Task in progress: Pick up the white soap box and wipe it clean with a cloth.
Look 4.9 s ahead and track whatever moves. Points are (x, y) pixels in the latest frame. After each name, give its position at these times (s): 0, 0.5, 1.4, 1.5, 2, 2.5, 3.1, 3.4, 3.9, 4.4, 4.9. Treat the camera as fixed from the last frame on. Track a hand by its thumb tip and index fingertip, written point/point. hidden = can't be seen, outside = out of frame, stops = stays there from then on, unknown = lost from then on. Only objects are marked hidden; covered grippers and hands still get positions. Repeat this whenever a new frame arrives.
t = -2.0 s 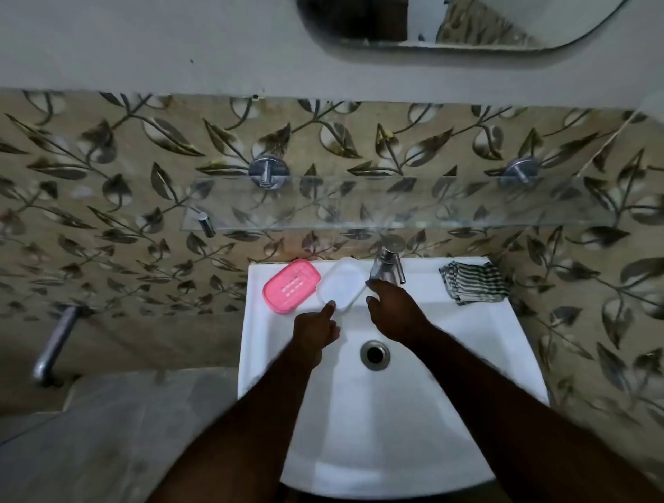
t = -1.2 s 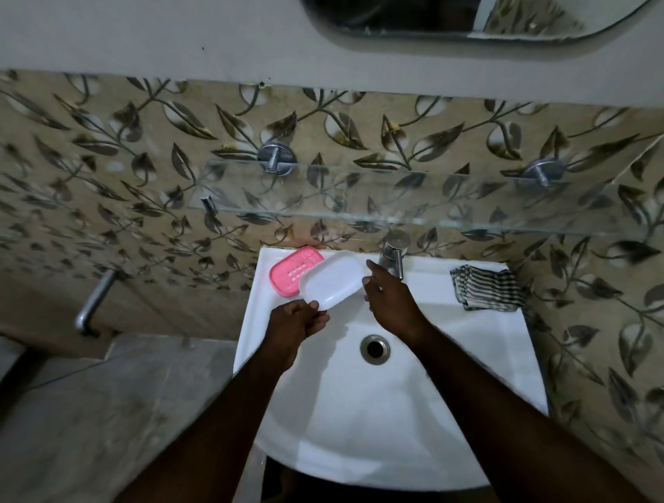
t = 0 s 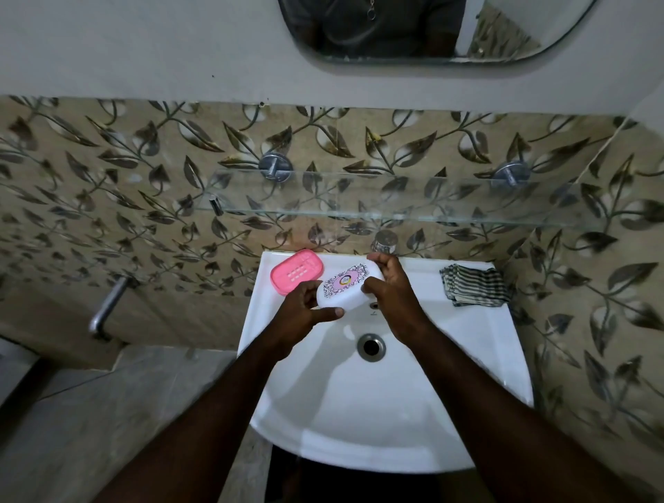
white soap box with pink floral label: (348, 284) (362, 293) (369, 290) (373, 289) (408, 307) (380, 320) (361, 340) (335, 308) (314, 324) (331, 307) (360, 297)
black and white checkered cloth: (474, 285) (474, 285) (478, 271) (482, 274) (454, 311) (415, 320) (407, 296) (384, 292) (358, 319) (388, 276) (445, 268)
left hand: (343, 316)/(328, 288) (377, 308)/(358, 294) (392, 303)/(365, 273) (397, 301)/(369, 269) (433, 326)/(412, 280) (392, 290)/(396, 287) (361, 299)/(375, 326) (353, 301)/(368, 295) (335, 313)/(352, 315) (335, 281)/(357, 299) (345, 263)/(383, 276)
right hand: (364, 287)/(365, 260) (423, 263)/(421, 275) (461, 270)/(465, 278) (478, 264)/(473, 271) (443, 295)/(412, 285) (391, 323)/(385, 300) (385, 309)/(388, 285) (365, 310)/(350, 277) (344, 331)/(326, 289) (364, 291)/(356, 260) (422, 265)/(423, 249)

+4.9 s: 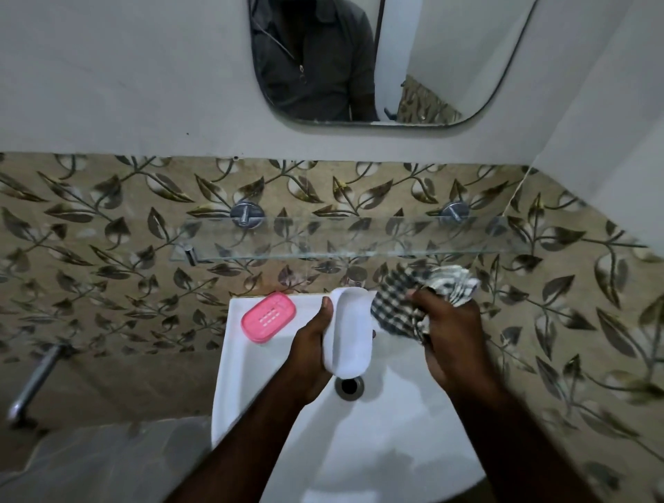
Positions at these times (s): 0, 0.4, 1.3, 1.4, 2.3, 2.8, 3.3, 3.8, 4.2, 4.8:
white soap box with pink floral label: (349, 333) (355, 296) (355, 319) (356, 320) (355, 335) (362, 333) (352, 325) (354, 316) (354, 337) (346, 328)
black and white checkered cloth: (421, 297) (368, 325) (456, 279) (446, 287) (373, 314) (370, 344) (394, 319) (365, 331) (368, 313) (361, 303)
left hand: (330, 301)/(367, 311) (331, 272)/(365, 277) (333, 279)/(366, 288) (334, 279)/(367, 290) (337, 288)/(368, 302) (350, 287)/(375, 300) (335, 286)/(364, 293) (327, 285)/(358, 282) (334, 294)/(371, 298) (330, 285)/(366, 287)
right hand: (402, 296)/(400, 281) (340, 330)/(354, 347) (446, 278)/(443, 278) (435, 290)/(429, 291) (376, 326)/(371, 305) (380, 360)/(373, 339) (383, 318)/(382, 304) (344, 348)/(345, 344) (355, 317)/(351, 303) (336, 303)/(337, 291)

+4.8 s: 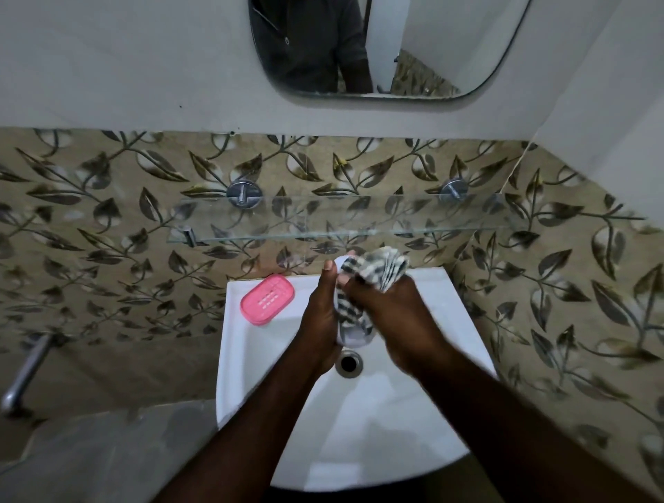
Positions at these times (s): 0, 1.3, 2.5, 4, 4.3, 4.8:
white soap box with pink floral label: (352, 306) (349, 270) (336, 295) (339, 288) (335, 299) (328, 290)
black and white checkered cloth: (368, 280) (360, 299) (346, 328) (334, 339) (351, 341) (338, 356)
left hand: (335, 263)/(370, 266) (330, 230)/(350, 245) (340, 290)/(360, 293) (326, 267)/(358, 283) (312, 264)/(339, 272) (309, 265)/(352, 281)
right hand: (343, 281)/(343, 269) (339, 312)/(343, 314) (319, 333)/(317, 315) (336, 344)/(321, 317) (363, 351)/(343, 326) (340, 358)/(328, 339)

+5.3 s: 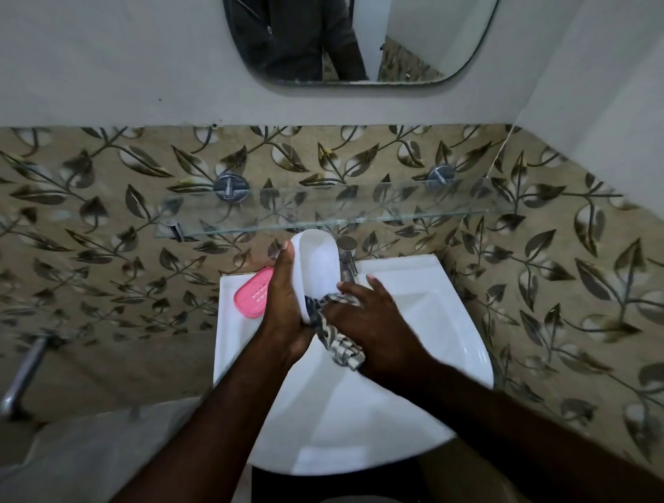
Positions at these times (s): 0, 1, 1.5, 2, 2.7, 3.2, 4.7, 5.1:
white soap box with pink floral label: (315, 275) (336, 310) (348, 306) (343, 304) (344, 315) (328, 299) (316, 295) (317, 284)
black and white checkered cloth: (336, 335) (338, 292) (363, 300) (346, 347) (351, 329) (348, 292) (346, 266) (355, 273)
left hand: (290, 244)/(332, 252) (319, 274)/(356, 276) (333, 269)/(366, 272) (325, 266)/(351, 275) (332, 282)/(354, 297) (320, 262)/(348, 268) (343, 302)/(337, 272) (339, 299)/(339, 273)
right hand: (345, 341)/(322, 312) (346, 297)/(336, 274) (351, 300)/(348, 297) (361, 350)/(343, 347) (336, 344)/(340, 338) (331, 304)/(322, 298) (339, 275)/(324, 235) (344, 288)/(336, 236)

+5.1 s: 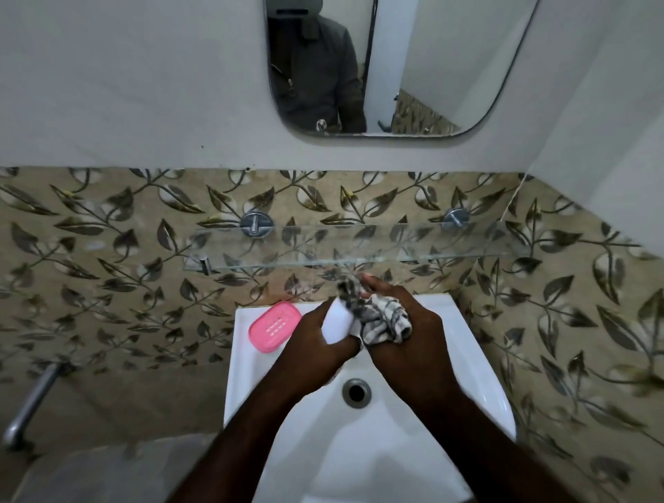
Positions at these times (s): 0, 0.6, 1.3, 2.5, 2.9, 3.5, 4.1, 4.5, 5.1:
white soap box with pink floral label: (339, 323) (335, 310) (345, 329) (378, 327) (376, 321) (375, 318) (379, 295) (380, 285) (400, 274)
black and white checkered cloth: (378, 313) (380, 311) (395, 301) (414, 296) (417, 291) (414, 303) (416, 307) (441, 276) (367, 332)
left hand: (360, 339)/(361, 312) (344, 336)/(360, 298) (347, 351)/(354, 319) (390, 337)/(411, 327) (393, 330)/(413, 317) (400, 313)/(419, 303) (398, 311)/(380, 247) (400, 315)/(394, 286) (372, 317)/(382, 284)
right hand: (367, 328)/(360, 276) (365, 317)/(349, 282) (368, 314)/(363, 309) (382, 302)/(379, 288) (385, 299)/(378, 276) (381, 298)/(376, 274) (394, 281)/(366, 280) (407, 274)/(398, 253) (365, 332)/(340, 281)

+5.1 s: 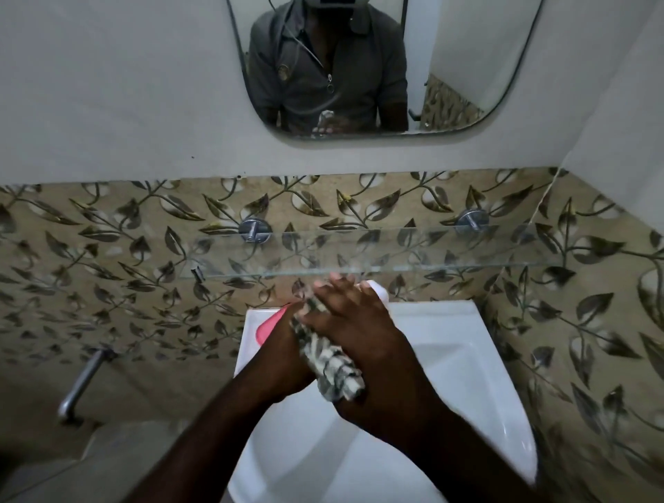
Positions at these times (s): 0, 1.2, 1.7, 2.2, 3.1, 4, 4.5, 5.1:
white soap box with pink floral label: (378, 292) (332, 318) (349, 308) (359, 310) (341, 325) (319, 295) (341, 328) (309, 288)
black and white checkered cloth: (328, 359) (364, 331) (395, 318) (425, 297) (391, 334) (386, 340) (389, 266) (355, 350)
left hand: (343, 339)/(357, 303) (356, 324)/(365, 310) (356, 332)/(367, 277) (364, 347)/(362, 287) (351, 348)/(369, 319) (325, 275)/(339, 262) (317, 281)/(367, 297) (272, 261)/(315, 249)
right hand: (327, 359)/(303, 302) (358, 328)/(342, 270) (374, 315)/(371, 259) (394, 307)/(387, 284) (370, 333)/(365, 277) (353, 339)/(359, 335) (360, 283)/(367, 276) (332, 345)/(340, 339)

